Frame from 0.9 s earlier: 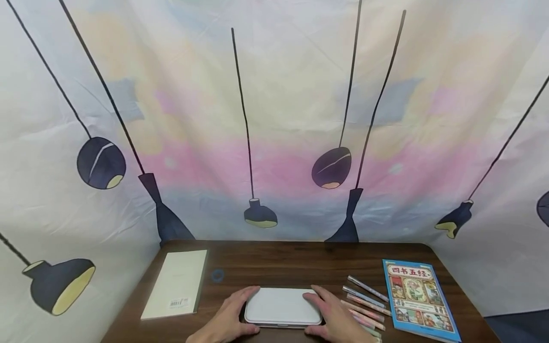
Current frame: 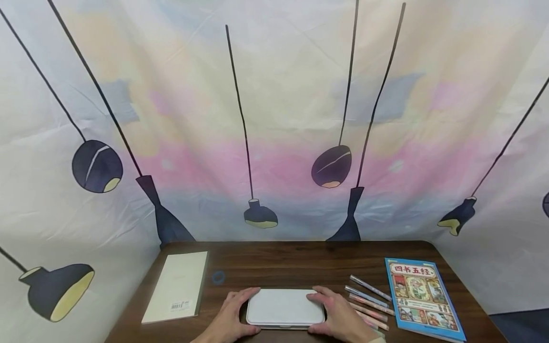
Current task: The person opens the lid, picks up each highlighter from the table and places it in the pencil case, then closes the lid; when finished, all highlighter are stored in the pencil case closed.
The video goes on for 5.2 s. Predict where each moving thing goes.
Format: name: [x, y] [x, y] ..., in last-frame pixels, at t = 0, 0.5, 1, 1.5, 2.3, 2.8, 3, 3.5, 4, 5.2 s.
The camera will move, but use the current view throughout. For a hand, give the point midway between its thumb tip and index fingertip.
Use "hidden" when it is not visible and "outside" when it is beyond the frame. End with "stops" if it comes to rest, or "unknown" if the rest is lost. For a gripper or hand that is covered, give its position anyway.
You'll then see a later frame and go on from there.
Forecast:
white pencil case: [285, 308] [285, 308] [285, 308] [285, 308] [286, 301] [286, 295] stops
right hand: [299, 315] [299, 314] [301, 307] [302, 300] [305, 275] [302, 275] [303, 290] [302, 299] [302, 300] [333, 306]

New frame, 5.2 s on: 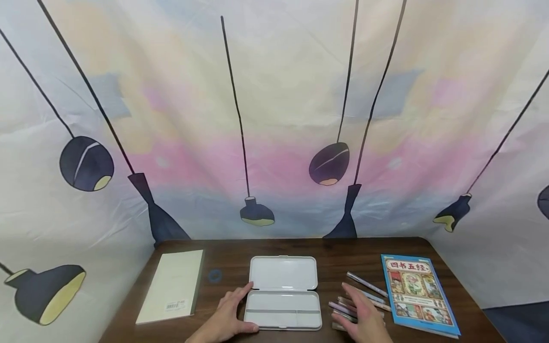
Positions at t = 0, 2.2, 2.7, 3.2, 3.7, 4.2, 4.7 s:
yellow highlighter: [343, 329] [355, 331] [351, 328] [347, 325] [333, 317] [320, 309] [301, 307]
right hand: [330, 303] [359, 339] unknown

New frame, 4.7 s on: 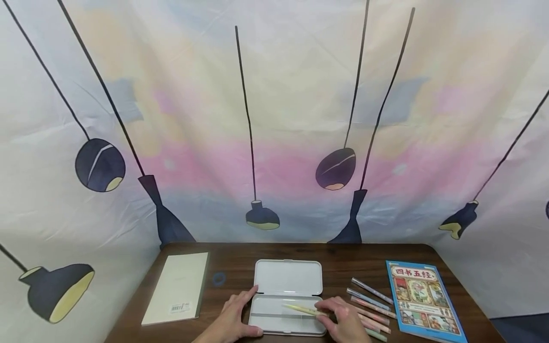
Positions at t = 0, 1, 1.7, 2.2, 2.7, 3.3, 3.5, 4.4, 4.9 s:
yellow highlighter: [306, 311] [287, 316] [281, 321] stops
right hand: [309, 315] [289, 318] [284, 323] [282, 323] [281, 324] [282, 325] [283, 323] [333, 325] [370, 334]

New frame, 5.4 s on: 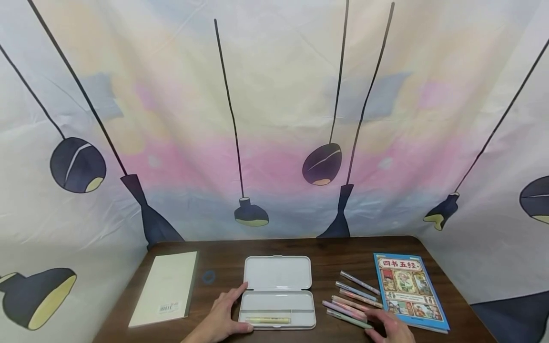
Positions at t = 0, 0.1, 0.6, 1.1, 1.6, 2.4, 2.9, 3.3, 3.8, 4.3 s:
green highlighter: [349, 320] [349, 320] [349, 320] [349, 321] [348, 319] [335, 309] [319, 304] [303, 304] [286, 306] [275, 311]
right hand: [357, 324] [356, 324] [354, 328] [354, 328] [354, 326] [338, 314] [319, 308] [304, 306] [289, 308] [277, 312]

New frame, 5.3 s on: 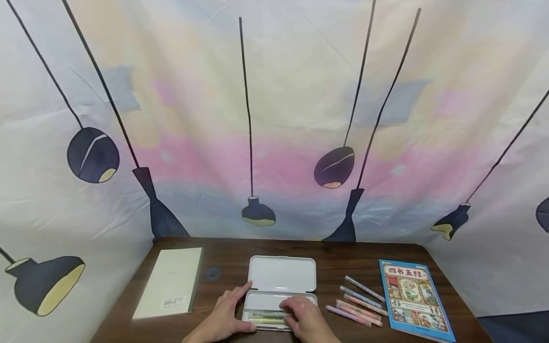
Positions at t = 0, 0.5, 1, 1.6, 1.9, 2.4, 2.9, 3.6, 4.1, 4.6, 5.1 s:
right hand: [277, 316] [278, 315] [283, 312] [320, 310] [332, 313] [351, 316] [353, 317] [352, 320] [350, 321] [348, 322] [341, 316]

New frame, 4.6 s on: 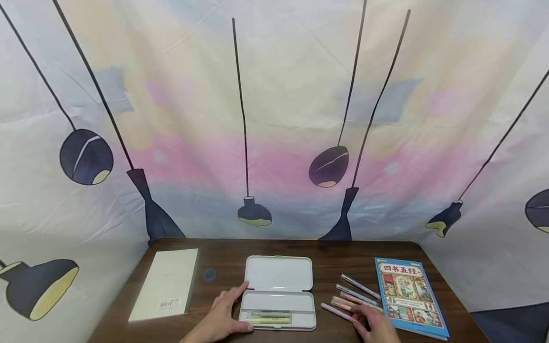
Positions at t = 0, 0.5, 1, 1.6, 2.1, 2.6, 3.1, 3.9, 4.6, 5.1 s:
purple highlighter: [342, 314] [336, 311] [325, 305] [286, 308] [271, 316] [268, 319] stops
right hand: [344, 320] [338, 314] [325, 307] [289, 309] [273, 317] [268, 319] [270, 320] [284, 314] [323, 314] [350, 313]

